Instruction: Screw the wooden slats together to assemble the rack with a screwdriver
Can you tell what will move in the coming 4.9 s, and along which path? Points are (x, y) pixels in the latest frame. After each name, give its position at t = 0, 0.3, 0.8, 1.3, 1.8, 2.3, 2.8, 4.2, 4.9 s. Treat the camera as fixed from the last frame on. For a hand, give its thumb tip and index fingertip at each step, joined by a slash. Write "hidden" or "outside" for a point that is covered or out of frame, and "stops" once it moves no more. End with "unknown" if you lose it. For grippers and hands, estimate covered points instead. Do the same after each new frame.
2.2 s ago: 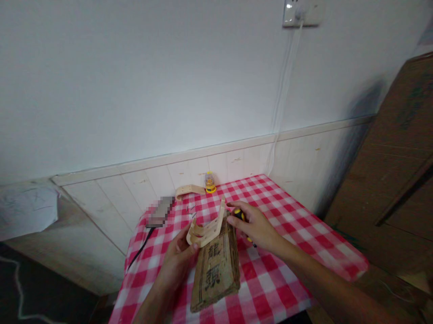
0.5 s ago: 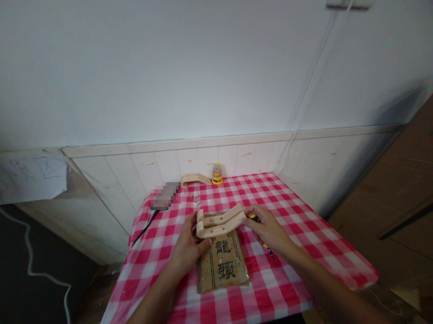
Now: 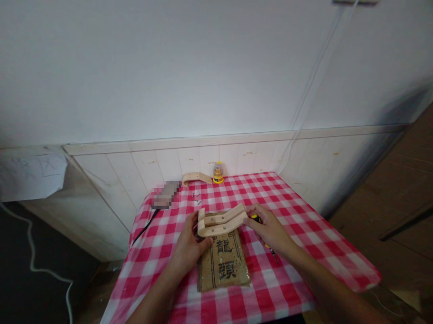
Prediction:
yellow and black screwdriver: (263, 233) (269, 226) (249, 206) (227, 211) (218, 212) (218, 210) (231, 213) (219, 213) (222, 209)
left hand: (212, 236)/(201, 210) (211, 236)/(202, 215) (208, 233)/(202, 224) (209, 233)/(204, 223) stops
right hand: (244, 217)/(245, 217) (256, 208)/(256, 204) (246, 197)/(250, 190) (225, 209)/(225, 200) (215, 211)/(212, 201) (217, 207)/(209, 198) (230, 210)/(220, 199) (216, 212)/(215, 207) (222, 205)/(215, 198)

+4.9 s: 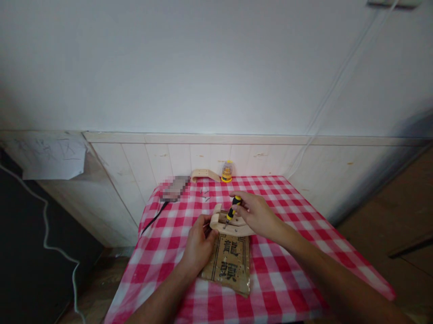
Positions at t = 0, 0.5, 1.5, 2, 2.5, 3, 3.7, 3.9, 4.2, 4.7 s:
brown printed board with attached wooden slats: (228, 249) (228, 249) (230, 247) (234, 246) (236, 241) (241, 245) (241, 244) (239, 244) (244, 247) (243, 241)
yellow and black screwdriver: (233, 208) (230, 211) (236, 198) (286, 226) (268, 225) (282, 220) (273, 230) (271, 228) (269, 228) (268, 225)
right hand: (234, 204)/(227, 196) (234, 208)/(219, 199) (233, 192)/(241, 194) (276, 200)/(278, 210) (258, 198)/(256, 209) (273, 196)/(271, 205) (260, 205)/(260, 216) (259, 209)/(259, 215) (259, 215)/(256, 214) (259, 209)/(258, 213)

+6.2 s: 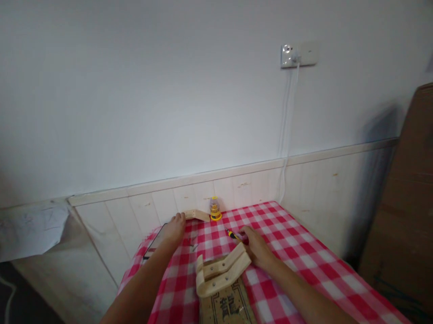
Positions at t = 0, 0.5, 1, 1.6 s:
curved wooden slat: (193, 215) (195, 210) (205, 247) (226, 308)
right hand: (238, 242)/(238, 239) (235, 234)/(238, 236) (241, 225)/(242, 232) (243, 283)/(240, 269)

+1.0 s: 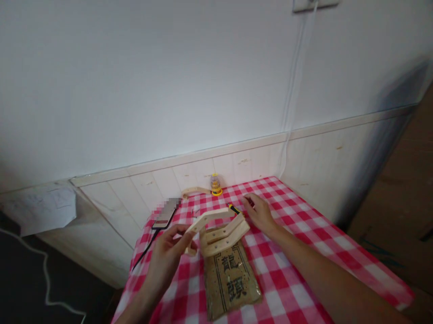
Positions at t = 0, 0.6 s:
curved wooden slat: (207, 218) (225, 264)
left hand: (195, 229)/(194, 235) (211, 272)/(207, 273)
right hand: (241, 198)/(242, 204) (243, 245)/(240, 235)

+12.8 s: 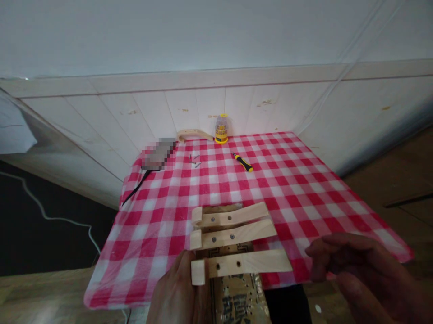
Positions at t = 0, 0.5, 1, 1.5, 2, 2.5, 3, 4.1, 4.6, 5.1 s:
curved wooden slat: (240, 264) (243, 261) (246, 260) (244, 260) (243, 263) (232, 265) stops
small metal screw: hidden hidden hidden hidden (254, 220) (235, 267) stops

